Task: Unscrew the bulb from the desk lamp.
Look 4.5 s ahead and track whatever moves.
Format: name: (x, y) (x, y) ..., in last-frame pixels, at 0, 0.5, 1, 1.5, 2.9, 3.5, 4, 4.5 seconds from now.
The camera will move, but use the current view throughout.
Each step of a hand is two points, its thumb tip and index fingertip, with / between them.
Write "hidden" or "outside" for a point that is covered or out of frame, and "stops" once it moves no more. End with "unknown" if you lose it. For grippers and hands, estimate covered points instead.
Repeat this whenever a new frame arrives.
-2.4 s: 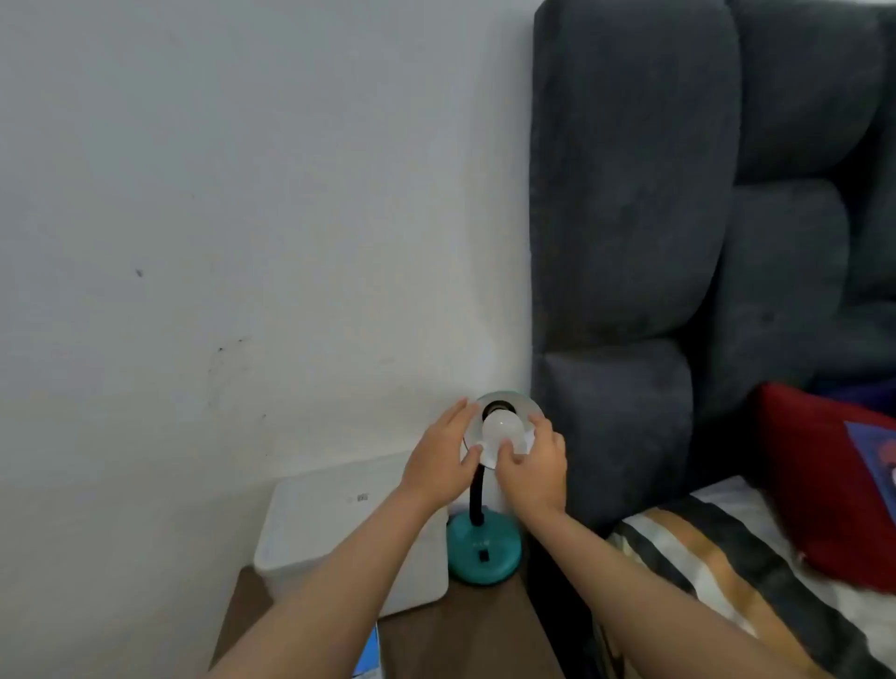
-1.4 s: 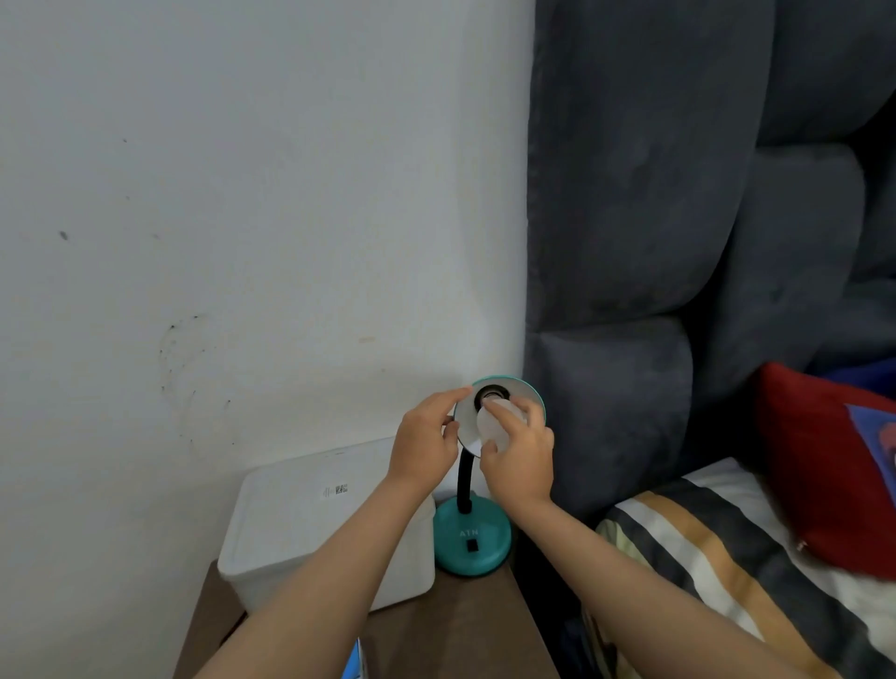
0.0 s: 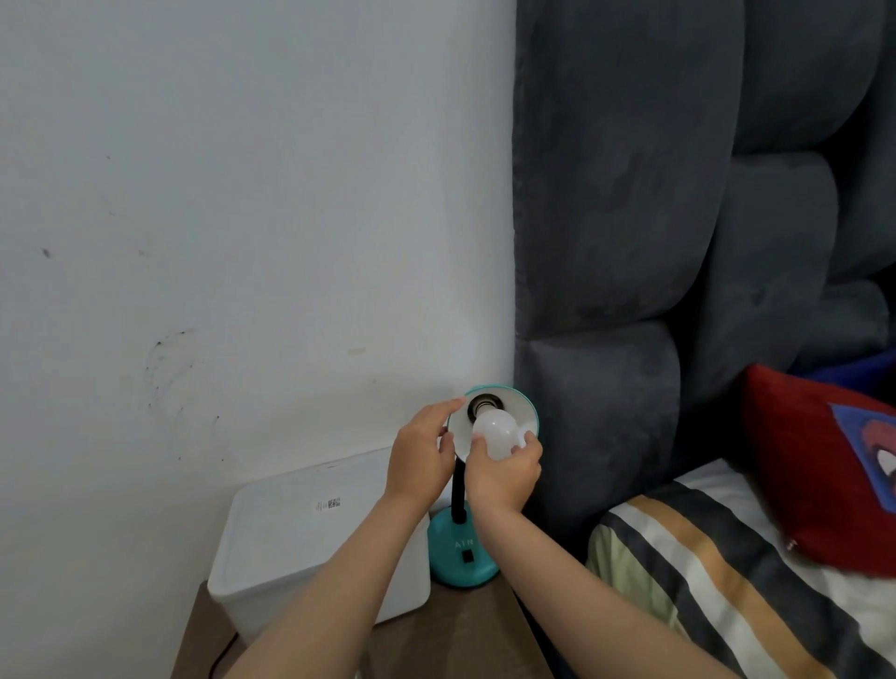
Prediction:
right hand: (476, 435)/(523, 430) (475, 426)/(520, 422) (483, 449)/(495, 410) (483, 423)/(523, 433) (481, 431)/(516, 414) (490, 422)/(508, 405) (481, 428)/(513, 407) (475, 418)/(519, 418)

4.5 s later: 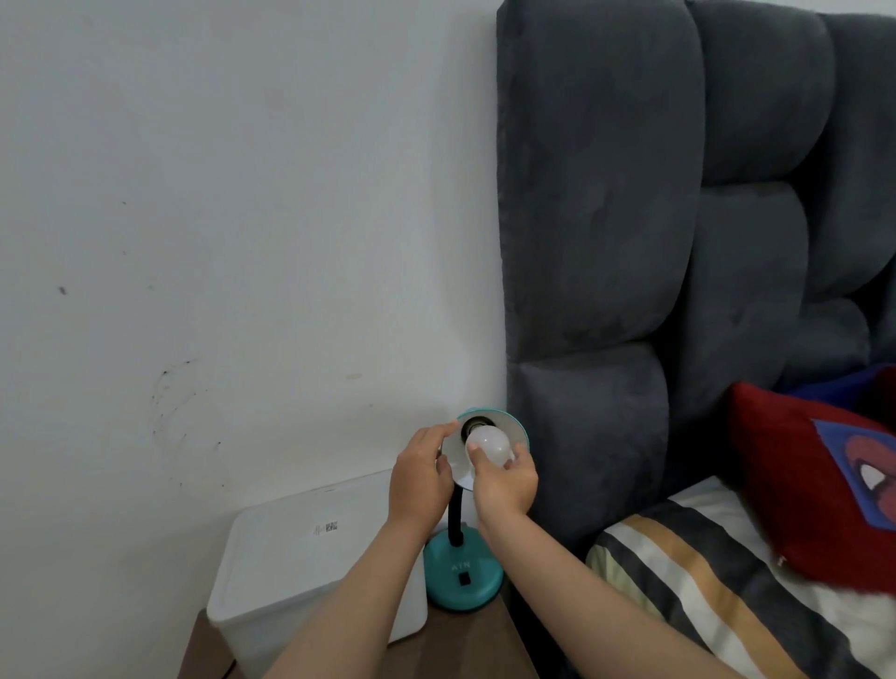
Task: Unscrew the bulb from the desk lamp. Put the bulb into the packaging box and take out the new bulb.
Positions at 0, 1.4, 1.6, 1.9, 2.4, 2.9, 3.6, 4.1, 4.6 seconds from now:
white light bulb: (487, 447) outside outside outside hidden hidden outside stops
white light bulb: hidden hidden hidden hidden hidden outside outside (334, 637) outside
left hand: (436, 459)/(457, 424) outside outside outside outside outside/(291, 649) outside/(292, 649) outside/(286, 651) outside/(293, 673)
right hand: (467, 440)/(510, 439) outside outside outside/(380, 671) outside outside/(333, 648) outside/(320, 671) (320, 648)/(330, 610) (324, 634)/(345, 600)

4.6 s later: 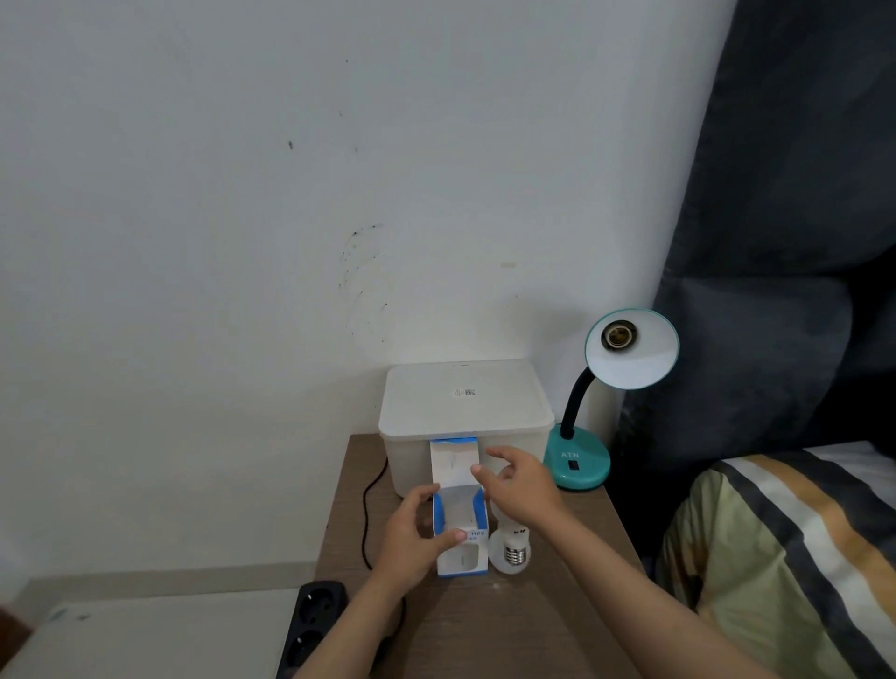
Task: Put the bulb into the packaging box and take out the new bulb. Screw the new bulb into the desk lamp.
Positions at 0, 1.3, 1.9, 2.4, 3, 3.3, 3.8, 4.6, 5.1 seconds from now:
white light bulb: (510, 514) (508, 556) (508, 557) (639, 423) (638, 356) (631, 355) stops
blue and white bulb packaging box: (461, 529) (462, 530) (462, 529) (477, 546) hidden hidden hidden hidden hidden
left hand: (467, 532)/(443, 486) (469, 536)/(445, 490) (467, 542)/(452, 501) (539, 446)/(520, 407) (592, 357)/(601, 319) (590, 357)/(602, 324) stops
right hand: (474, 464)/(485, 447) (473, 521)/(475, 502) (478, 515)/(478, 507) (640, 420)/(647, 406) (624, 376)/(644, 340) (615, 363)/(639, 335) (615, 353)/(647, 335) (626, 345)/(655, 341) (623, 348)/(652, 333)

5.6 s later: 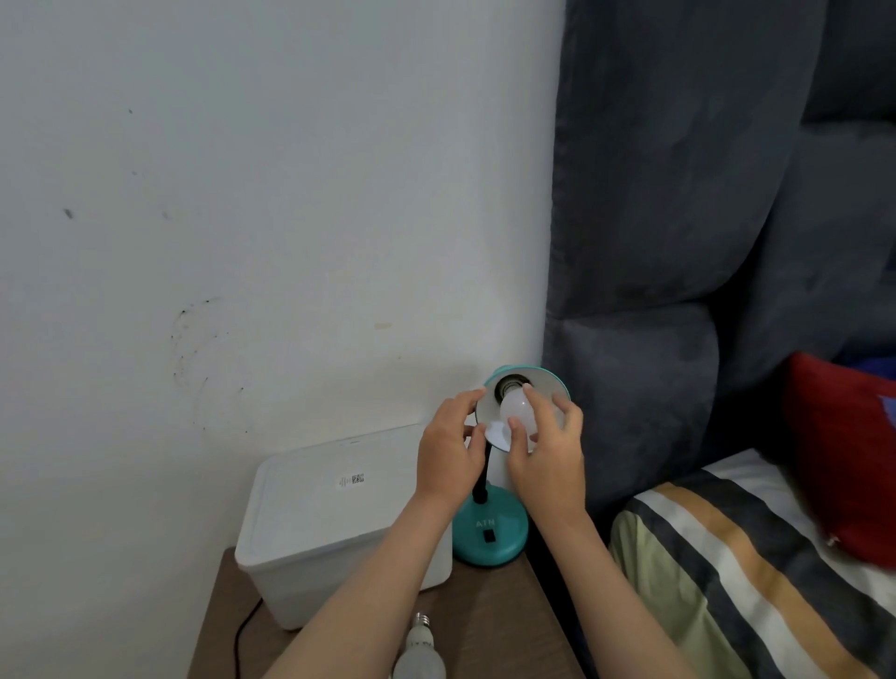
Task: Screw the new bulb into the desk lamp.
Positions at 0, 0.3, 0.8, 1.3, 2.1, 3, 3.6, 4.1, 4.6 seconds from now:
right hand: (511, 422)/(525, 392) (509, 413)/(537, 395) (509, 424)/(525, 388) (513, 411)/(537, 387) (510, 408)/(541, 393) (509, 423)/(526, 390) (507, 412)/(543, 407) (511, 412)/(544, 404) (508, 416)/(538, 391)

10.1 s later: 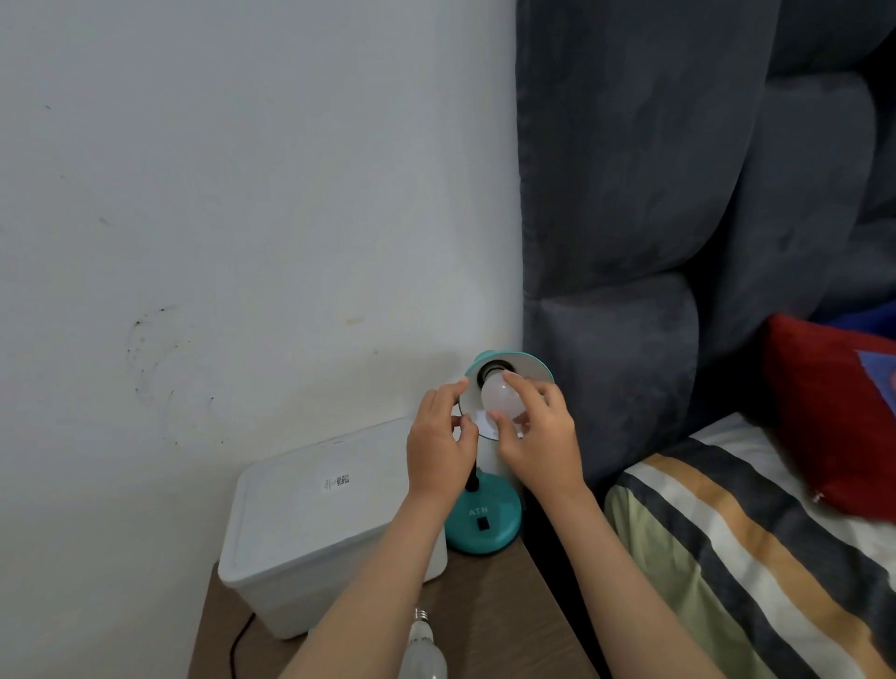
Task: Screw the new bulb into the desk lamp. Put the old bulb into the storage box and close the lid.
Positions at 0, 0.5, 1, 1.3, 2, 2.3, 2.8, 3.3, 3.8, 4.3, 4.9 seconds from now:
white light bulb: (423, 655) (423, 655) (423, 655) (423, 655) (423, 655) (423, 655) (423, 655) (423, 655) (427, 653) (363, 467) (371, 461)
white storage box lid: (333, 487) (333, 487) (333, 487) (334, 489) (328, 463) (387, 607) outside outside stops
left hand: (465, 416)/(467, 381) (464, 415)/(465, 378) (359, 499)/(290, 469) (309, 568)/(253, 524) (282, 572)/(216, 521) outside outside outside (294, 581)/(225, 574) (288, 548)/(227, 548) (289, 548)/(225, 548)
right hand: (493, 413)/(503, 374) (492, 414)/(512, 371) (372, 525)/(418, 439) (363, 544)/(402, 449) (357, 545)/(397, 431) outside/(473, 590) outside outside outside/(420, 632) (350, 489)/(352, 448) (382, 461)/(381, 435)

